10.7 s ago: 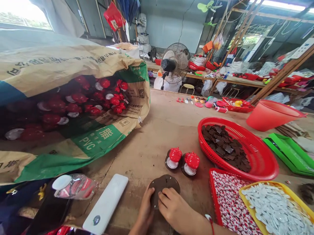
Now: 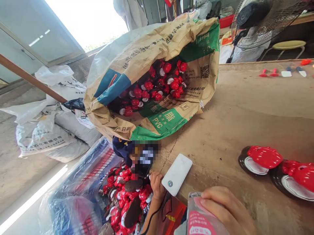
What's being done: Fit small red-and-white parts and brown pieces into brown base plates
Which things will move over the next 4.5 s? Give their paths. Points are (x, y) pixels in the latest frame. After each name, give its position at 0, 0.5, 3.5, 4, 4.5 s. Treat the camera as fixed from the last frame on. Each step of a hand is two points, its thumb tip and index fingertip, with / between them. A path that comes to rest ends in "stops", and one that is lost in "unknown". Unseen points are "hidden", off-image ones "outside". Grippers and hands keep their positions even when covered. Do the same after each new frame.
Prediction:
clear water bottle with pink label: (202, 219) (244, 234) hidden hidden (181, 174)
right hand: (213, 233)/(201, 204) (238, 223)/(224, 207) unknown

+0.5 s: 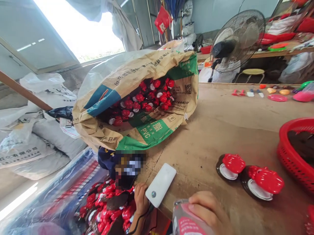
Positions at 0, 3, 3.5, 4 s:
clear water bottle with pink label: (189, 221) hidden (242, 213) (159, 182)

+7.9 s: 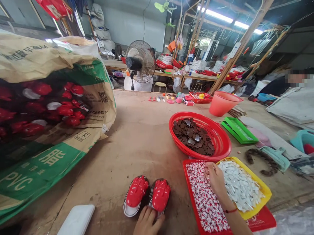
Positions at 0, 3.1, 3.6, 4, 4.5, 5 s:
red toy with brown base plate: (159, 196) (172, 229) (171, 228) (172, 225) (171, 230) (166, 221)
handful of small red-and-white parts: (207, 171) hidden hidden (174, 227) (170, 225) (168, 222)
left hand: (154, 219)/(163, 215) outside (162, 233)/outside outside outside/(147, 234) (151, 229)/(146, 226)

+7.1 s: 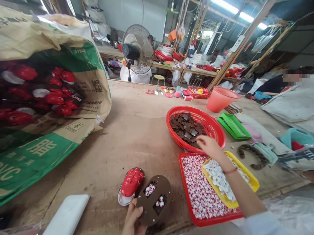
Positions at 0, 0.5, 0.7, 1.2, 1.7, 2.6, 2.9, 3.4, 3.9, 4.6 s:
red toy with brown base plate: (155, 199) (158, 203) (159, 205) (150, 223) (148, 225) (154, 210) (153, 210) (153, 212) (157, 211) (156, 208)
handful of small red-and-white parts: (160, 202) (162, 207) (163, 210) hidden hidden (157, 214) (157, 217) hidden hidden hidden
flat brown cover piece: hidden hidden (191, 133) (148, 205) (151, 205) (152, 195) (152, 195) (154, 193) (156, 194) (153, 193)
small white plastic piece: hidden hidden hidden hidden hidden hidden (212, 167) (156, 220) (159, 218) (161, 213)
right hand: (197, 143)/(194, 143) (187, 135)/(188, 135) (189, 134)/(189, 134) (157, 204)/(145, 197) (152, 224)/(148, 203) (211, 165)/(209, 165) (212, 166)/(211, 166) (162, 217)/(156, 217) (165, 229)/(158, 224) (192, 183)/(186, 177)

